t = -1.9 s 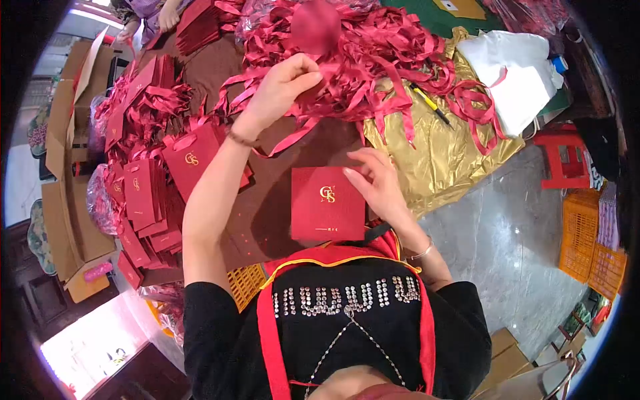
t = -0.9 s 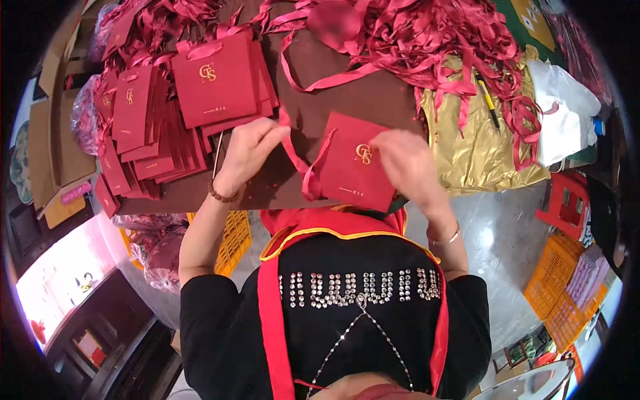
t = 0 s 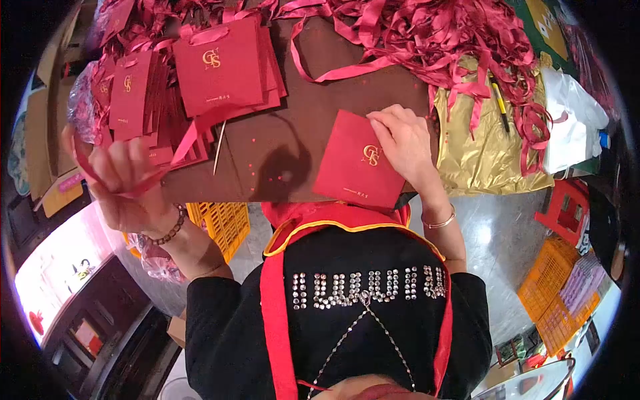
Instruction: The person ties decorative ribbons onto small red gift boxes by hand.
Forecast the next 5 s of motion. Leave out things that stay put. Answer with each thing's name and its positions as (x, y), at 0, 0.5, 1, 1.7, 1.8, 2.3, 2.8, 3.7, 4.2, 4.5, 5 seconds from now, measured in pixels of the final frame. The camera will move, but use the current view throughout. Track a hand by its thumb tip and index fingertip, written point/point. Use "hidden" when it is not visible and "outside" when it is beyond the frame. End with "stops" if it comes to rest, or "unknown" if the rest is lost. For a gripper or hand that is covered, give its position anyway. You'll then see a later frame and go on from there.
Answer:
small red paper gift bag with gold logo: (361, 162) (362, 166) (363, 171) (367, 170) (367, 170) (369, 171) (370, 174) (354, 178) (352, 179) (352, 179) (362, 170)
red satin ribbon: (185, 145) (312, 128) (296, 120) (304, 120) (305, 120) (314, 121) (314, 121) (330, 162) (337, 156) (350, 152) (335, 148)
left hand: (100, 192)/(74, 138) (345, 158)/(351, 146) (324, 144)/(335, 130) (351, 143)/(348, 137) (353, 141)/(349, 135) (358, 145)/(352, 143) (357, 150)/(355, 149) (348, 148)/(343, 145) (370, 137)/(367, 137) (374, 93)/(368, 99) (302, 171)/(329, 127)
right hand: (375, 124)/(373, 118) (374, 134)/(373, 126) (374, 141)/(376, 134) (374, 141)/(371, 132) (373, 141)/(370, 133) (374, 144)/(367, 135) (374, 150)/(367, 141) (363, 162)/(366, 152) (363, 167)/(358, 156) (362, 168)/(357, 156) (370, 144)/(370, 133)

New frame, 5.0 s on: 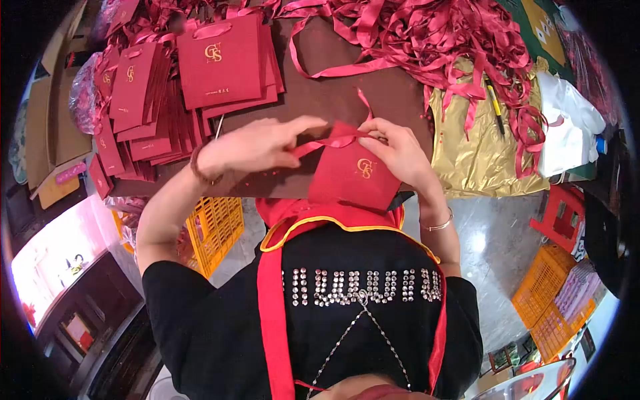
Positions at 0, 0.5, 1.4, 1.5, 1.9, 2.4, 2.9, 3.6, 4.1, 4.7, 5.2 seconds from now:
small red paper gift bag with gold logo: (356, 168) (357, 170) (356, 173) (353, 174) (357, 178) (354, 174) (355, 176) (358, 182) (335, 182) (334, 183) (329, 176)
red satin ribbon: (330, 143) (353, 140) (356, 131) (355, 104) (365, 114) (360, 113) (354, 115) (345, 114) (327, 172) (349, 181) (345, 167)
left hand: (296, 164)/(325, 122) (304, 201)/(320, 192) (374, 108)/(368, 104) (370, 143)/(366, 136) (368, 150)/(365, 145) (367, 157)/(361, 157) (367, 159)/(361, 160) (368, 158)/(367, 153) (368, 158)/(355, 156) (364, 154)/(357, 153) (392, 61)/(385, 64)
right hand: (364, 140)/(364, 130) (362, 147)/(360, 133) (401, 155)/(396, 144) (399, 156)/(394, 145) (403, 164)/(405, 158) (389, 158)/(392, 154) (385, 162)/(387, 157) (382, 170)/(383, 161) (362, 179)/(377, 162) (375, 173)/(373, 162) (370, 180)/(368, 172)

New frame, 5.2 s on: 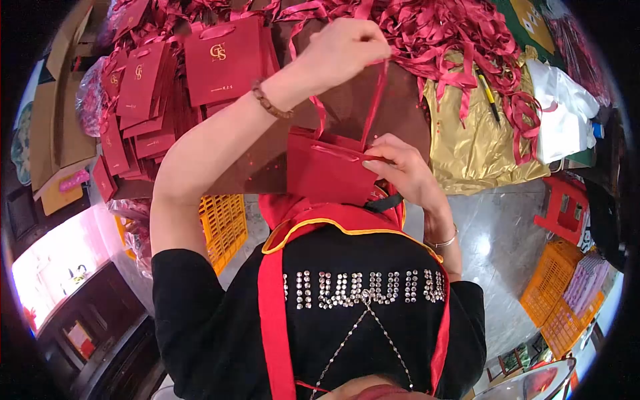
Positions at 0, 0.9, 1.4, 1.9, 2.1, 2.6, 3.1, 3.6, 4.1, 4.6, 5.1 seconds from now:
small red paper gift bag with gold logo: (330, 168) (372, 141) (355, 135) (354, 135) (354, 135) (354, 135) (354, 135) (352, 134) (351, 153) (348, 163) (350, 165)
red satin ribbon: (345, 153) (382, 65) (340, 78) stops
red satin ribbon: hidden hidden hidden (456, 77) (461, 79) (364, 93) (322, 109) (256, 146) (328, 123) (326, 128) (331, 128)
left hand: (382, 49)/(377, 54) (336, 122)/(340, 98) (343, 109)/(341, 87) (455, 69)/(450, 66) (450, 71)/(448, 80) (250, 81)/(259, 72) (232, 86)/(226, 75) (256, 88)/(262, 75) (323, 126)/(322, 118) (322, 129)/(319, 127) (327, 129)/(323, 128)
right hand: (370, 165)/(367, 157) (430, 109)/(423, 92) (397, 129)/(399, 120) (410, 139)/(407, 125) (455, 113)/(425, 75) (450, 102)/(424, 87) (407, 133)/(384, 126) (378, 112)/(375, 97) (353, 120)/(356, 107) (350, 129)/(352, 122) (350, 132)/(345, 123)

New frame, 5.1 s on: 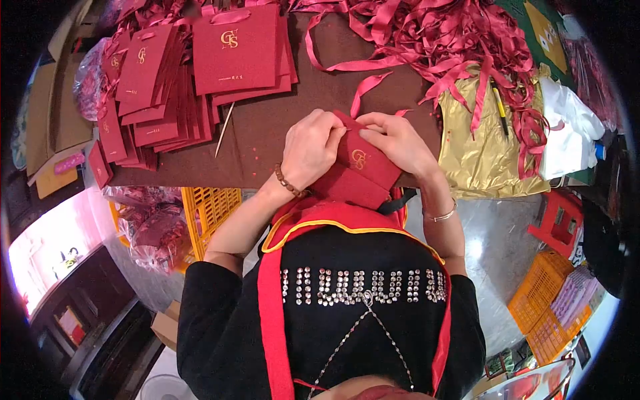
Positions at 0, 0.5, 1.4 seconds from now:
red satin ribbon: (345, 130) (354, 126) (325, 159)
left hand: (340, 130)/(336, 128) (347, 133)/(343, 135) (350, 119)/(352, 116)

